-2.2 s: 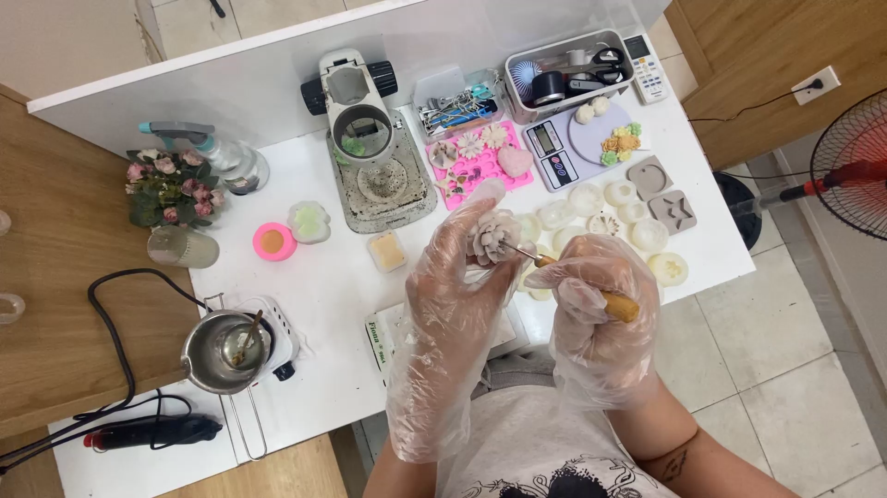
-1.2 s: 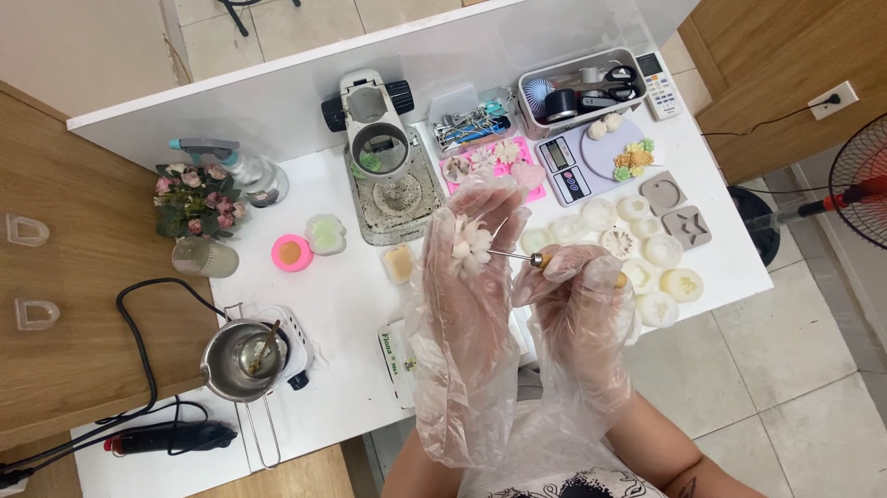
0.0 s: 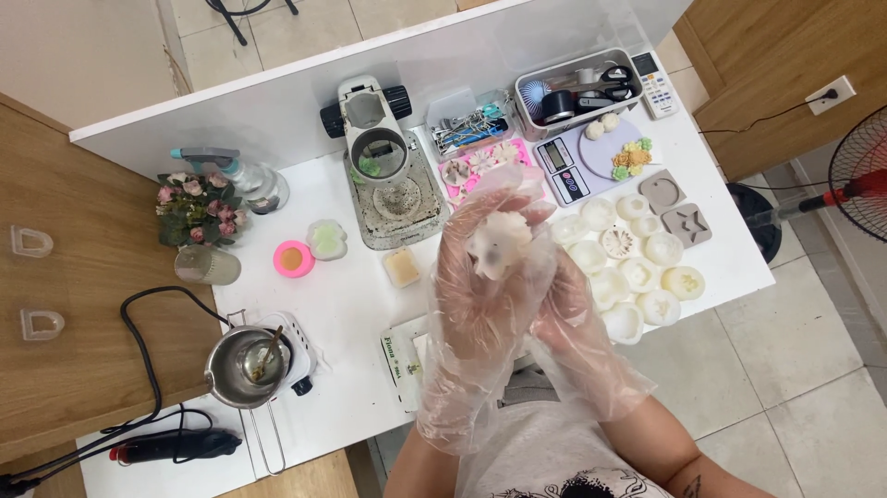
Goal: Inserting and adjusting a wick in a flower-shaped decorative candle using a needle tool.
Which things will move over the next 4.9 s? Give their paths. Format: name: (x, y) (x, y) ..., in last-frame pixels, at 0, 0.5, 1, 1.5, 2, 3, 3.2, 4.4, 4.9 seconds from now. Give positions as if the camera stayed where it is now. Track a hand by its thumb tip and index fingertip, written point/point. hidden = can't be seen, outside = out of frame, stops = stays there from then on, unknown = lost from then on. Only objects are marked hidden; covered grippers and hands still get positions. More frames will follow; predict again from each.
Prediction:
pale grey flower-shaped candle: (499, 245) (498, 277) (486, 251) (475, 228) (477, 232) (440, 237) (448, 234) (419, 327) (420, 346)
wooden-handled needle tool: hidden (573, 282) (540, 277) (552, 266) (525, 277) (628, 350) (620, 337) (485, 197) (483, 187)
left hand: (551, 261)/(508, 193) (550, 266)/(529, 247) (511, 237)/(523, 231) (434, 193)/(482, 185) (431, 193)/(477, 209) (390, 197)/(445, 193) (399, 197)/(455, 196) (390, 310)/(403, 306) (403, 328)/(406, 332)
right hand: (550, 241)/(520, 213) (550, 281)/(553, 268) (551, 283)/(546, 285) (522, 275)/(539, 248) (501, 293)/(516, 271) (624, 364)/(633, 357) (612, 366)/(615, 349) (486, 204)/(481, 185) (481, 141)/(482, 135)

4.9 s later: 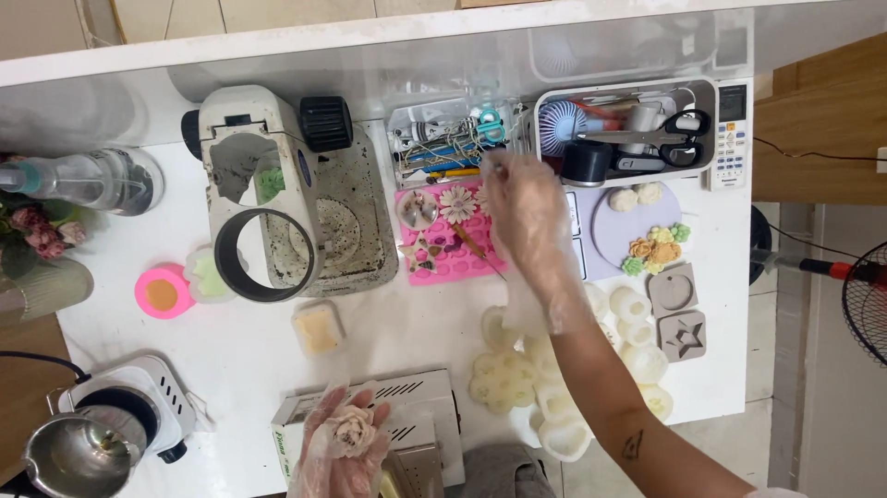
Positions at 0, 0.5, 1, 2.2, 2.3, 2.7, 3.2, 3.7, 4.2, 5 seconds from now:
pale grey flower-shaped candle: (348, 432) (360, 437) (354, 444) outside outside (357, 467) outside hidden hidden hidden
left hand: (329, 416)/(338, 396) (342, 430)/(349, 400) (335, 438)/(342, 407) outside/(318, 485) outside (371, 495)/(340, 472) outside outside outside outside
right hand: (487, 172)/(490, 159) (448, 139)/(456, 135) (471, 137)/(469, 131) outside/(436, 467) outside/(428, 484) outside/(447, 478) outside outside outside outside

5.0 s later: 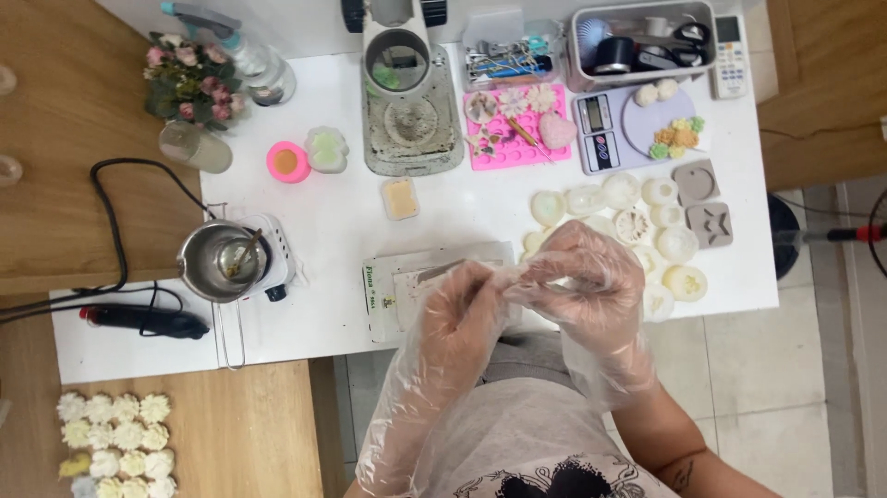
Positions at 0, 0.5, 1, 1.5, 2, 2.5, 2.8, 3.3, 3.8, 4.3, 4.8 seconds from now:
short white candle wick: (507, 284) (558, 281) (419, 310) (191, 318) (144, 289) (156, 276) (153, 279) (150, 276) (172, 261) (194, 270) (223, 263)
left hand: (503, 280)/(518, 295) (549, 274)/(563, 290) (408, 312)/(429, 317) (181, 327)/(202, 336) (126, 293)/(163, 307) (144, 297)/(153, 278) (160, 296)/(161, 282) (149, 290)/(164, 279) (220, 277)/(214, 285) (199, 292)/(194, 275) (219, 284)/(224, 276)
right hand: (509, 297)/(530, 268) (573, 300)/(567, 270) (416, 317)/(423, 307) (191, 312)/(207, 321) (144, 286)/(155, 276) (157, 268)/(176, 277) (159, 277)/(156, 274) (146, 279)/(149, 276) (177, 257)/(199, 265) (191, 281)/(198, 270) (227, 251)/(234, 266)

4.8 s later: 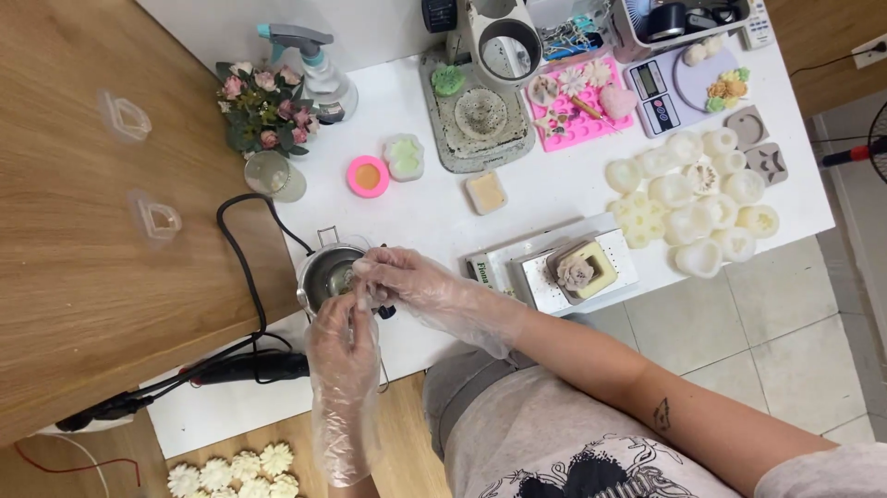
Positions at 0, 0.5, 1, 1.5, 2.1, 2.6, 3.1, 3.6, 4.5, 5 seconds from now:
short white candle wick: (359, 281) (356, 286) (348, 287) (341, 290) (337, 293) (338, 284) (336, 286) (341, 293) (348, 291) (343, 284)
left hand: (362, 302)/(363, 294) (348, 308)/(354, 299) (345, 306)/(339, 294) (344, 315)/(335, 306) (341, 314)/(330, 302) (328, 305)/(321, 293) (332, 307)/(327, 288) (344, 300)/(356, 299) (343, 310)/(348, 303) (322, 297)/(342, 290)
right hand: (362, 268)/(365, 283) (358, 258)/(360, 262) (349, 268)/(354, 280) (344, 283)/(354, 301) (343, 290)/(350, 298) (352, 265)/(351, 281) (341, 278)/(352, 293) (342, 291)/(343, 304) (353, 278)/(358, 293) (345, 268)/(357, 285)

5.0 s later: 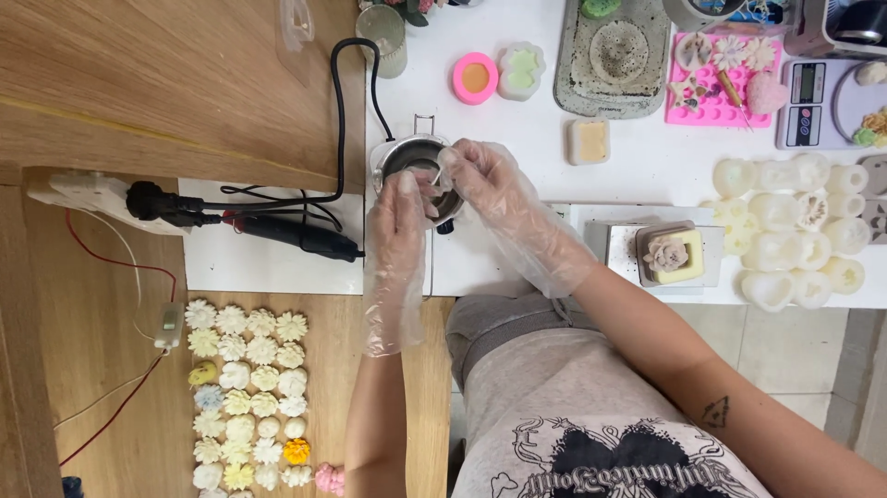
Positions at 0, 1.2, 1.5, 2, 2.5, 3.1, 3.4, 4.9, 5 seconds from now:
pale grey flower-shaped candle: (665, 255) (665, 255) (665, 255) (665, 255) (665, 255) (651, 256) (677, 238) (869, 224) (865, 222)
short white candle wick: (437, 174) (487, 198) (555, 232) (742, 348) (776, 337) (687, 257) (717, 252) outside outside
left hand: (411, 181)/(433, 181) (464, 186)/(491, 217) (537, 227)/(541, 244) (726, 338)/(726, 365) (783, 335)/(792, 356) (669, 269)/(631, 225) (694, 251)/(674, 216) (863, 254)/outside (866, 255)/(874, 181)
right hand: (447, 157)/(449, 180) (507, 191)/(514, 210) (571, 233)/(578, 234) (742, 357)/(765, 343) (782, 334)/(785, 325) (705, 261)/(702, 256) (740, 257)/(740, 252) outside outside

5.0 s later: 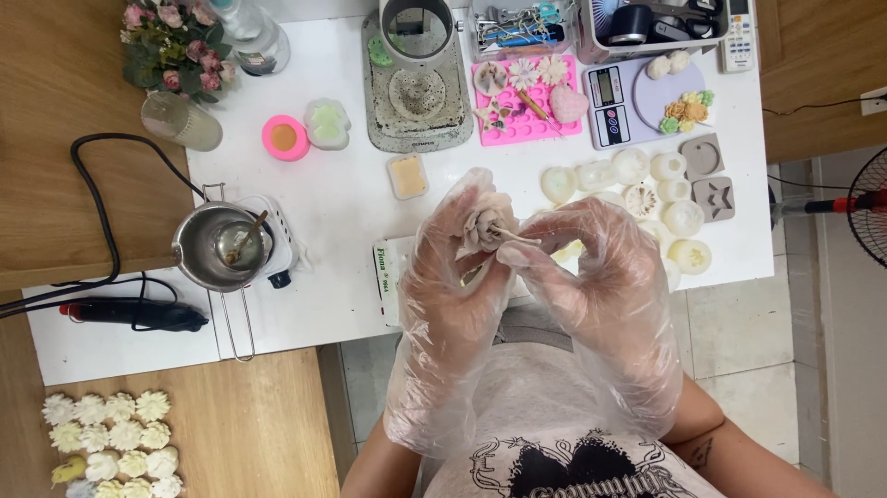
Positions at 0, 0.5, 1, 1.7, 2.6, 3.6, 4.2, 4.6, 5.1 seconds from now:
pale grey flower-shaped candle: (486, 224) (470, 235) (489, 257) (559, 239) (581, 257) (573, 257) (572, 258) (542, 243) (519, 236)
wooden-handled needle tool: (535, 108) (535, 108) (525, 113) (837, 179) (747, 284) (755, 282) (778, 321) (750, 328) (647, 274)
short white candle wick: (518, 238) (483, 242) (507, 274) (594, 266) (608, 299) (600, 297) (596, 292) (567, 274) (542, 251)
left hand: (517, 253)/(473, 186) (496, 261)/(460, 200) (517, 286)/(478, 214) (586, 280)/(556, 186) (601, 301)/(582, 189) (592, 301)/(574, 191) (597, 300)/(577, 195) (571, 269)/(540, 191) (537, 260)/(507, 183)
right hand: (511, 253)/(525, 233) (625, 156)/(609, 160) (537, 122)/(540, 124) (785, 168)/(760, 174) (761, 274)/(724, 281) (764, 260)/(731, 278) (753, 306)/(716, 297) (720, 317)/(684, 303) (571, 289)/(614, 267)

